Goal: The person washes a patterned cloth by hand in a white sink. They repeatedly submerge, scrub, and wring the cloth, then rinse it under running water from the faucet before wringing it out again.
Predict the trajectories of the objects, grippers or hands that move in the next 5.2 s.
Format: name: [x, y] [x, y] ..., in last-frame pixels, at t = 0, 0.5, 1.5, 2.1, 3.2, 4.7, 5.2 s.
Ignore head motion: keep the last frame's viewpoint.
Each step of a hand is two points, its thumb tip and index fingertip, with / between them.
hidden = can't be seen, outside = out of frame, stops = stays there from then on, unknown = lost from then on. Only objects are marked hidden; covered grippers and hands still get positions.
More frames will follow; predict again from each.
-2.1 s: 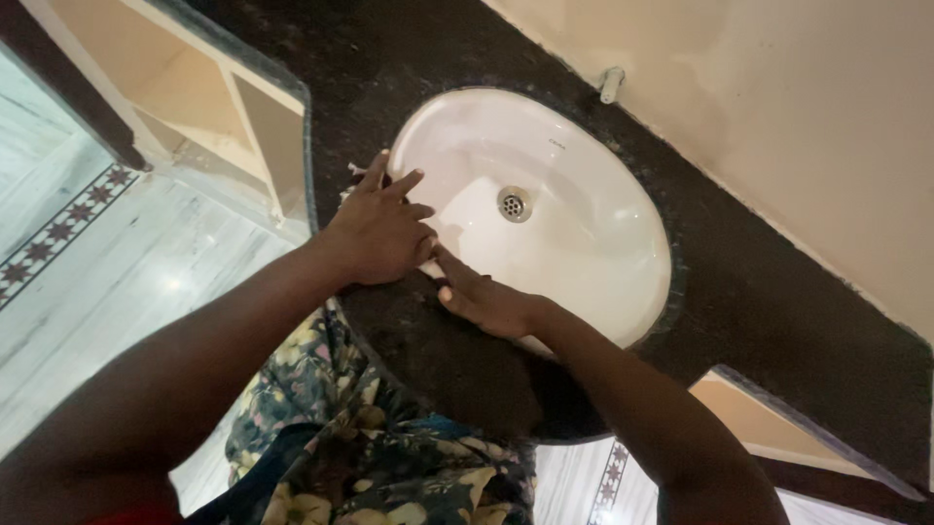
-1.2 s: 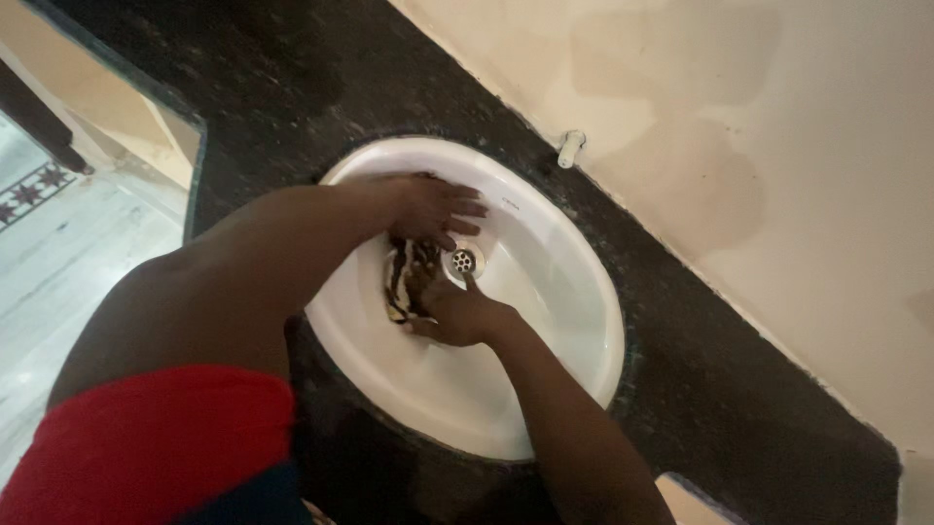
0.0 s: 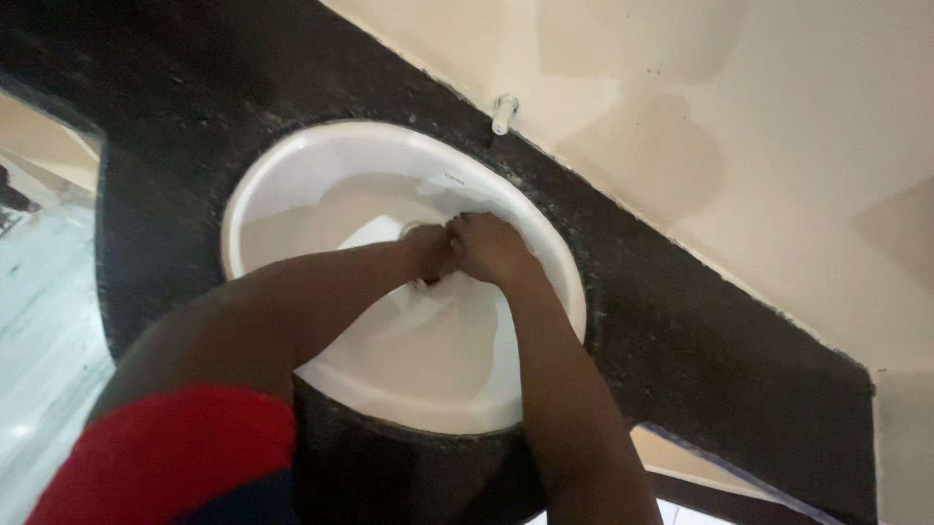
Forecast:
zebra-patterned cloth: [451, 245] [408, 279] [475, 279] [472, 322] [436, 305] [430, 251] [414, 316]
left hand: [443, 264]/[443, 259] [399, 282]/[400, 279] [451, 303]/[473, 301] [468, 329]/[482, 318] [417, 291]/[410, 288] [424, 239]/[415, 230] [396, 301]/[397, 295]
right hand: [459, 244]/[454, 230] [465, 267]/[451, 236] [485, 259]/[475, 238] [493, 264]/[469, 239] [481, 295]/[477, 293] [456, 258]/[448, 244] [443, 312]/[439, 307]

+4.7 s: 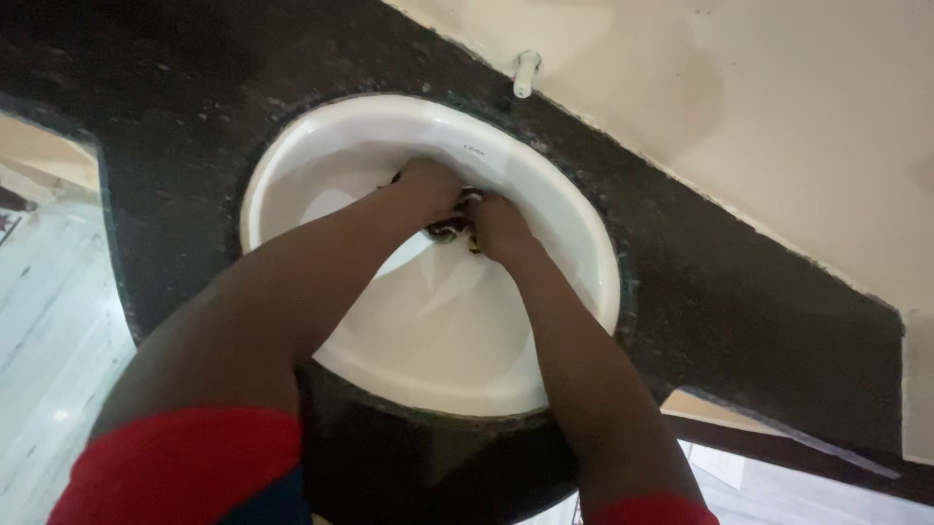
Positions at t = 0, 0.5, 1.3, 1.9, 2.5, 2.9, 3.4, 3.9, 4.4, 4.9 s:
zebra-patterned cloth: [454, 220] [444, 289] [449, 293] [445, 272] [461, 222] [444, 295] [447, 217] [441, 284] [423, 442] [404, 453]
left hand: [448, 209]/[438, 199] [425, 276]/[425, 269] [433, 282]/[434, 281] [427, 265]/[429, 254] [450, 209]/[447, 204] [422, 286]/[431, 272] [453, 206]/[452, 203] [396, 287]/[409, 270] [366, 466]/[394, 444] [365, 417]/[365, 362]
right hand: [482, 225]/[472, 211] [473, 283]/[469, 278] [477, 291]/[478, 286] [478, 287]/[455, 273] [481, 226]/[477, 215] [480, 303]/[470, 289] [481, 241]/[471, 222] [465, 306]/[447, 267] [494, 479]/[481, 467] [479, 439]/[489, 397]

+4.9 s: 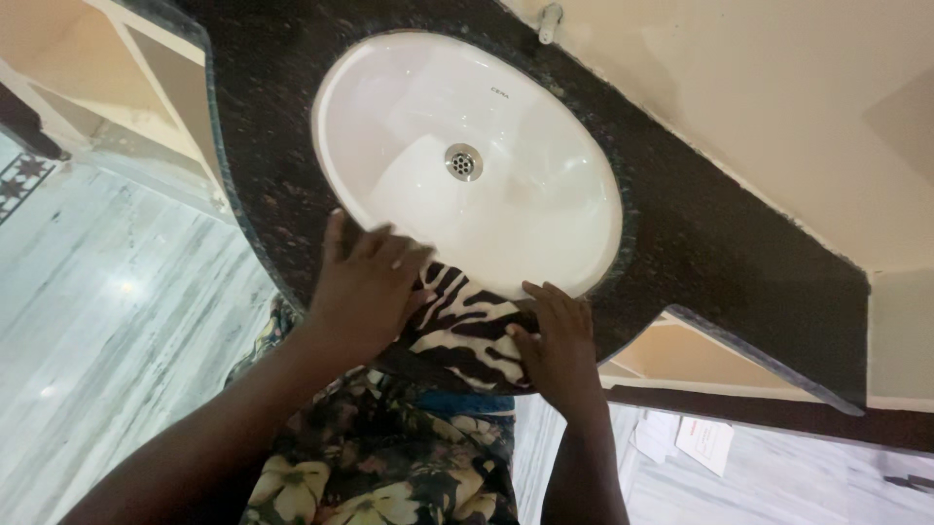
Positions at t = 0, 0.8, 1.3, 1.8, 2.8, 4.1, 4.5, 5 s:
zebra-patterned cloth: [455, 327] [463, 352] [454, 350] [482, 355] [672, 237] [392, 327] [340, 290] [310, 192]
left hand: [429, 286]/[430, 240] [435, 283]/[450, 234] [467, 366]/[475, 311] [489, 402]/[507, 320] [693, 248]/[705, 213] [400, 363]/[403, 297] [329, 295]/[329, 246] [321, 176]/[325, 129]
right hand: [515, 327]/[526, 289] [545, 334]/[560, 294] [474, 368]/[491, 312] [493, 385]/[510, 322] [678, 246]/[704, 216] [405, 334]/[409, 269] [362, 341]/[364, 263] [313, 222]/[341, 161]

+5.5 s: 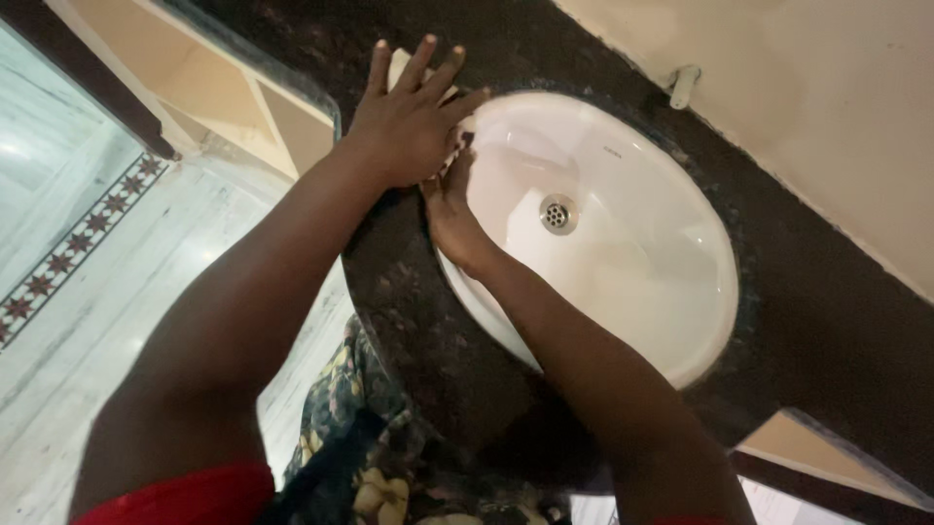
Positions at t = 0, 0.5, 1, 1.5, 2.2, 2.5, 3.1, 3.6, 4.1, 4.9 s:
zebra-patterned cloth: [445, 141] [444, 337] [505, 397] [545, 413] [537, 403] [526, 398] [592, 443] [703, 456] [691, 449] [489, 363]
left hand: [464, 133]/[482, 89] [434, 337]/[449, 275] [469, 367]/[477, 331] [500, 403]/[506, 396] [544, 429]/[563, 374] [531, 440]/[548, 374] [602, 473]/[625, 400] [712, 468]/[726, 408] [692, 483]/[729, 435] [501, 396]/[529, 336]
right hand: [421, 171]/[456, 137] [467, 414]/[486, 325] [565, 427]/[577, 381] [603, 422]/[620, 415] [558, 419]/[587, 365] [527, 430]/[556, 369] [594, 467]/[621, 403] [703, 462]/[746, 417] [707, 457]/[753, 420] [503, 384]/[518, 313]

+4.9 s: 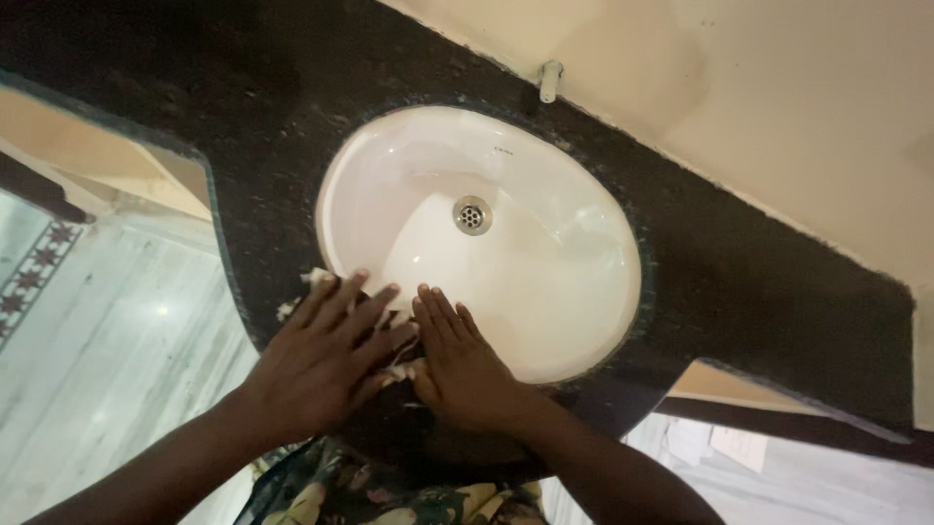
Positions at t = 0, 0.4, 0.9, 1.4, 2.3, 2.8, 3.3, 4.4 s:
zebra-patterned cloth: [391, 350] [459, 355] [614, 304] [564, 120] [526, 107] [581, 145] [535, 95] [549, 96]
left hand: [400, 376]/[414, 315] [453, 403]/[473, 359] [616, 378]/[633, 301] [542, 198]/[562, 125] [519, 160]/[538, 86] [570, 223]/[589, 139] [523, 139]/[532, 69] [540, 109]/[536, 73]
right hand: [417, 369]/[420, 300] [487, 410]/[482, 347] [619, 324]/[643, 280] [541, 161]/[585, 102] [519, 165]/[548, 103] [584, 195]/[607, 161] [526, 161]/[558, 101] [537, 188]/[575, 115]

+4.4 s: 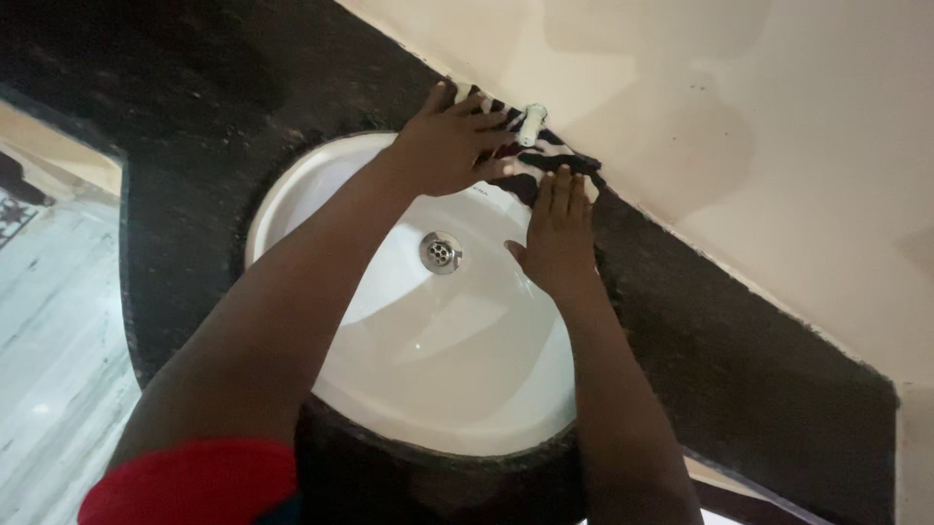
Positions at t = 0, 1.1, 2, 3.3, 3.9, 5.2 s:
zebra-patterned cloth: [524, 155] [529, 155] [570, 191] [513, 148] [507, 157] [527, 209]
left hand: [511, 168]/[512, 130] [507, 167]/[523, 142] [546, 217]/[559, 179] [515, 201]/[512, 125] [481, 109]/[473, 82] [481, 181]/[497, 163]
right hand: [508, 246]/[551, 175] [504, 208]/[531, 159] [559, 221]/[582, 191] [507, 217]/[528, 156] [510, 218]/[529, 154] [578, 193]/[579, 181]

